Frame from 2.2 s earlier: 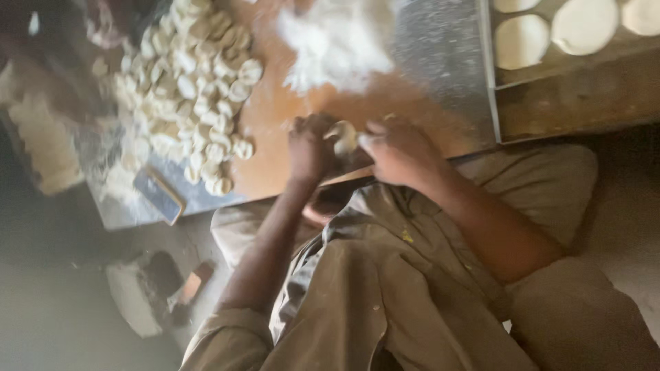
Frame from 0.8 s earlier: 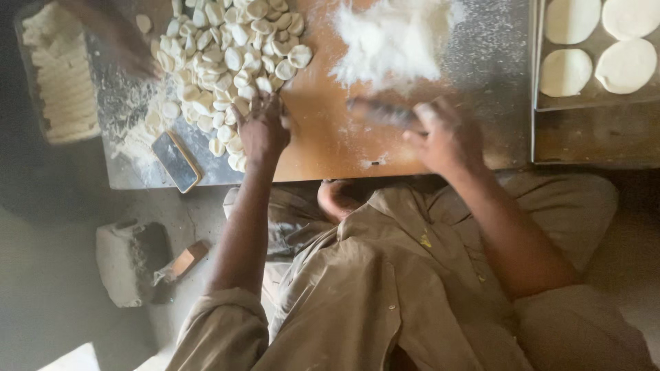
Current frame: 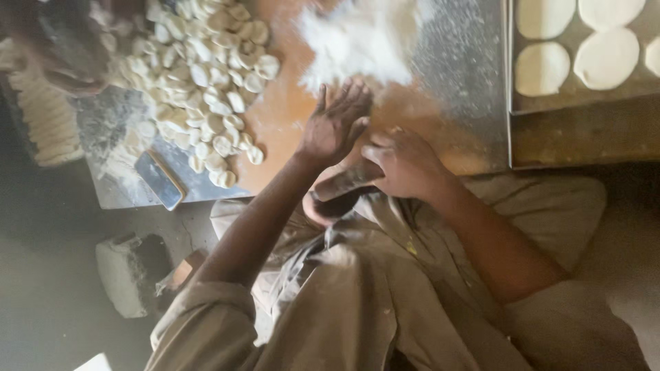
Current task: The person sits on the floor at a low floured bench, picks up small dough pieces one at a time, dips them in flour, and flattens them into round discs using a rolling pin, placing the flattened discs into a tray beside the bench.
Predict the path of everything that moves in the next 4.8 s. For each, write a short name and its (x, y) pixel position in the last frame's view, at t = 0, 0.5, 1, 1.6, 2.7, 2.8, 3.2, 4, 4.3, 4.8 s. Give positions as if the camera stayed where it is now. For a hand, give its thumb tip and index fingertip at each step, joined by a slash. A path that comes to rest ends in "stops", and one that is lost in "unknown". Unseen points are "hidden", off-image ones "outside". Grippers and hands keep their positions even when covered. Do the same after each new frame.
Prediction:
dark wooden rolling pin: (361, 175) (365, 118) (366, 171) (347, 139) hidden hidden (365, 138) (404, 82) (404, 87) (397, 110)
white dough piece: (356, 87) (344, 145) (353, 144) (335, 128) hidden hidden hidden hidden hidden hidden
left hand: (367, 121)/(364, 89) (332, 71)/(308, 44) (356, 141)/(357, 132) (313, 95)/(308, 96) unknown
right hand: (372, 179)/(370, 158) (364, 133)/(376, 119) (375, 180)/(372, 157) (357, 154)/(363, 134) (356, 168)/(356, 151) (350, 162)/(350, 147) (386, 139)/(384, 135) (411, 111)/(433, 88) (409, 110)/(431, 87) (396, 120)/(421, 103)

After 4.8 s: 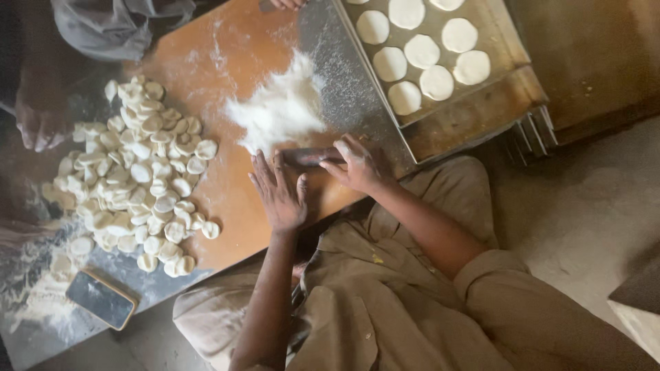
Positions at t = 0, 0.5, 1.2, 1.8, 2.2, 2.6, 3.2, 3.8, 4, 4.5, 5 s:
dark wooden rolling pin: (320, 158) (333, 166) (333, 166) (333, 166) (315, 150) (305, 176) (312, 216) (317, 214) (301, 194) (314, 214) (294, 183)
white dough piece: hidden hidden hidden hidden hidden hidden (285, 159) (293, 194) (287, 188) (295, 194) (288, 198)
left hand: (304, 176)/(274, 152) (305, 175)/(278, 152) (312, 174)/(288, 154) (252, 201)/(221, 190) (251, 225)/(215, 214) (243, 232)/(218, 215) (283, 165)/(276, 148) (305, 211)/(287, 185) (271, 173)/(245, 154) (288, 195)/(285, 182) (261, 143)/(259, 143)
right hand: (321, 163)/(335, 145) (392, 141)/(408, 130) (392, 133)/(407, 123) (382, 133)/(402, 117) (321, 167)/(314, 141) (308, 193)/(307, 165) (319, 228)/(307, 206) (324, 220)/(317, 201) (304, 200)/(307, 182) (327, 220)/(314, 200) (299, 188)/(309, 170)

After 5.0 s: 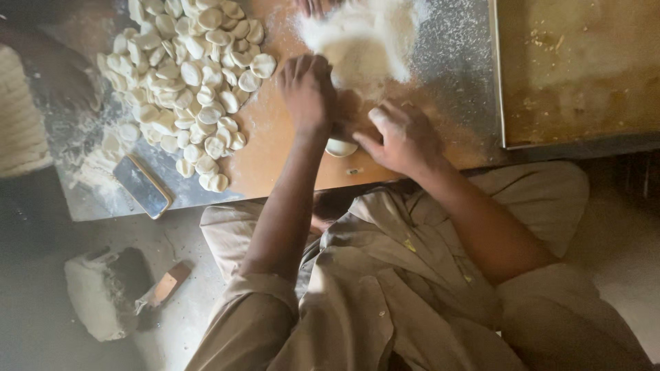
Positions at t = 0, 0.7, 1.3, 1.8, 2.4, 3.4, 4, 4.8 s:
dark wooden rolling pin: (353, 130) (363, 177) (352, 171) (375, 104) (360, 174) (363, 147) (352, 166) (369, 162)
white dough piece: (341, 145) (422, 83) (524, 118) stops
white dough piece: hidden hidden hidden (239, 137) hidden (353, 140) (353, 140) (355, 153)
left hand: (329, 70)/(327, 70) (405, 108)/(407, 105) (296, 121)/(282, 99) (255, 136)/(248, 132) (347, 131)/(330, 93) (334, 120)/(323, 103) (316, 134)/(308, 138) (342, 157)/(345, 148)
right hand: (357, 139)/(375, 121) (368, 172)/(368, 166) (372, 179)/(367, 159) (389, 125)/(401, 98) (368, 182)/(359, 159) (373, 162)/(383, 141) (370, 176)/(365, 148) (374, 170)/(376, 151)

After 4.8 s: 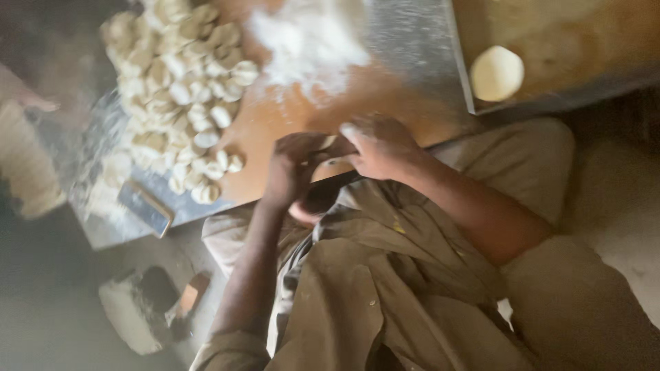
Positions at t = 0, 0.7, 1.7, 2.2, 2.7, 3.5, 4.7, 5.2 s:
dark wooden rolling pin: (342, 149) (322, 169) (330, 169) (330, 174) (327, 122) (320, 145) (321, 176) (328, 169)
white dough piece: (327, 142) (547, 67) stops
white dough piece: hidden hidden (293, 116) (295, 94) (301, 136) (301, 136) (313, 147) (307, 143)
left hand: (317, 149)/(319, 140) (473, 121)/(471, 86) (281, 110)/(286, 98) (317, 122)/(306, 93) (286, 69)/(262, 48) (283, 110)/(277, 113) (300, 126)/(301, 112) (292, 144)/(287, 142)
right hand: (352, 156)/(351, 137) (348, 152)/(340, 138) (354, 168)/(340, 150) (351, 174)/(340, 152) (323, 127)/(331, 93) (334, 159)/(337, 138) (345, 166)/(331, 157) (352, 164)/(336, 149)

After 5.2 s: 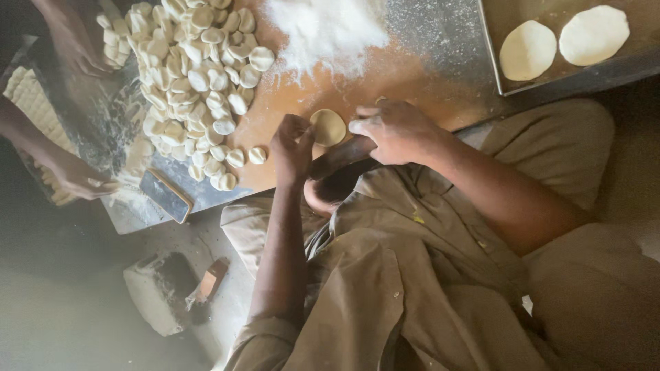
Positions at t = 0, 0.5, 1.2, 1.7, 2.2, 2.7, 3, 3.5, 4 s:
dark wooden rolling pin: (349, 155) (352, 145) (358, 132) (355, 101) (355, 147) (366, 146) (350, 101) (361, 143) (346, 104)
white dough piece: (327, 128) outside outside stops
white dough piece: hidden hidden hidden (257, 144) (294, 125) (337, 104) (335, 118) (342, 115) outside
left hand: (310, 130)/(306, 128) (458, 1)/outside (278, 106)/(254, 83) (257, 150)/(265, 138) (351, 97)/(336, 55) (358, 132)/(341, 97) (317, 51)/(287, 27) (342, 117)/(340, 103) (301, 52)/(298, 52)
right hand: (374, 149)/(358, 133) (365, 151)/(357, 141) (382, 133)/(376, 123) (374, 119)/(377, 94) (371, 151)/(358, 130) (373, 157)/(375, 132) (352, 107)/(360, 80) (380, 151)/(371, 129) (352, 111)/(363, 86)

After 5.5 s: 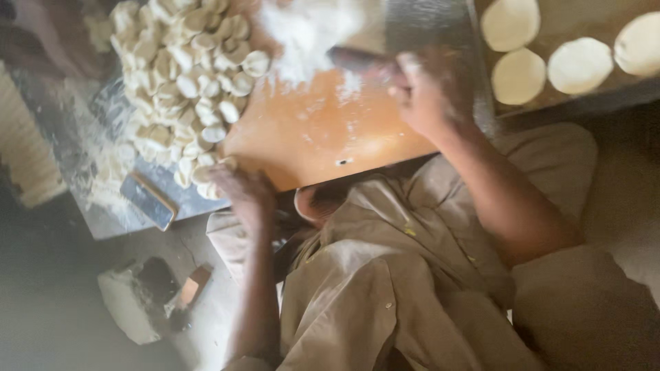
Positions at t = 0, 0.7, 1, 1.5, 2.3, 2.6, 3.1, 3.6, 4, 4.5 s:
dark wooden rolling pin: (379, 66) (342, 158) (343, 174) (341, 133) (335, 158) (334, 129) (339, 170) (305, 183) (344, 148) (368, 84)
white dough piece: (226, 166) (326, 86) (321, 106) (314, 137) (314, 137) (314, 137) (325, 138) (574, 23) (556, 13) (556, 13)
left hand: (259, 167)/(218, 162) (317, 92)/(307, 74) (344, 117)/(331, 81) (313, 106)/(285, 79) (297, 137)/(291, 136) (297, 73)/(293, 74) (308, 135)/(306, 131) (518, 64)/(519, 50) (296, 115)/(277, 90) (253, 167)/(230, 156)
right hand: (394, 86)/(402, 64) (362, 160)/(343, 139) (365, 175)/(349, 156) (355, 140)/(355, 121) (361, 166)/(355, 143) (344, 145)/(353, 122) (363, 168)/(353, 153) (344, 166)/(342, 153) (374, 153)/(367, 141) (385, 103)/(392, 69)

